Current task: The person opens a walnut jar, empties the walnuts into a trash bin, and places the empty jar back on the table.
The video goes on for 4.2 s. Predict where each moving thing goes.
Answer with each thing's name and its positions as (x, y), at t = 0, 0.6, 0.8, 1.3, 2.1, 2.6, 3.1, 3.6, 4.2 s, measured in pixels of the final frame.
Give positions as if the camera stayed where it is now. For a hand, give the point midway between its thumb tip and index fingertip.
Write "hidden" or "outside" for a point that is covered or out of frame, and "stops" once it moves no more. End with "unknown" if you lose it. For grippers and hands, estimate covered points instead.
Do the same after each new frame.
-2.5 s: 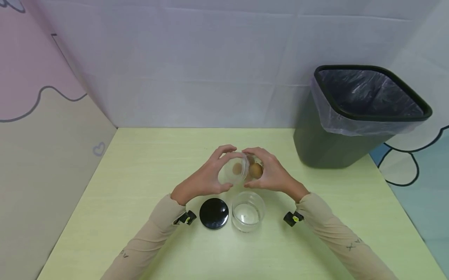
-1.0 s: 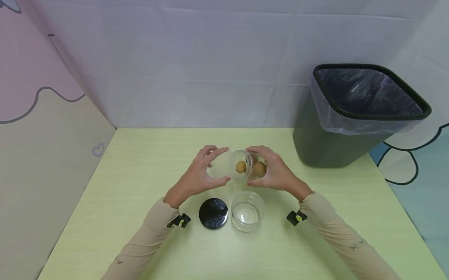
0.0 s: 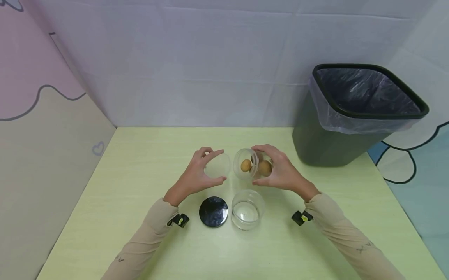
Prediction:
clear jar of walnuts: (254, 164) (259, 164) (262, 163) (270, 162) (284, 161) (292, 159) (300, 158) (314, 155) (331, 150)
translucent round lid: (218, 166) (219, 168) (219, 170) (220, 172) (221, 176) (220, 177) (221, 174) hidden hidden
left hand: (223, 164) (224, 168) (225, 168) (225, 171) (224, 175) (223, 176) (227, 168) (238, 153) (255, 140)
right hand: (251, 166) (257, 165) (259, 164) (267, 163) (282, 163) (290, 162) (299, 162) (312, 157) (327, 152)

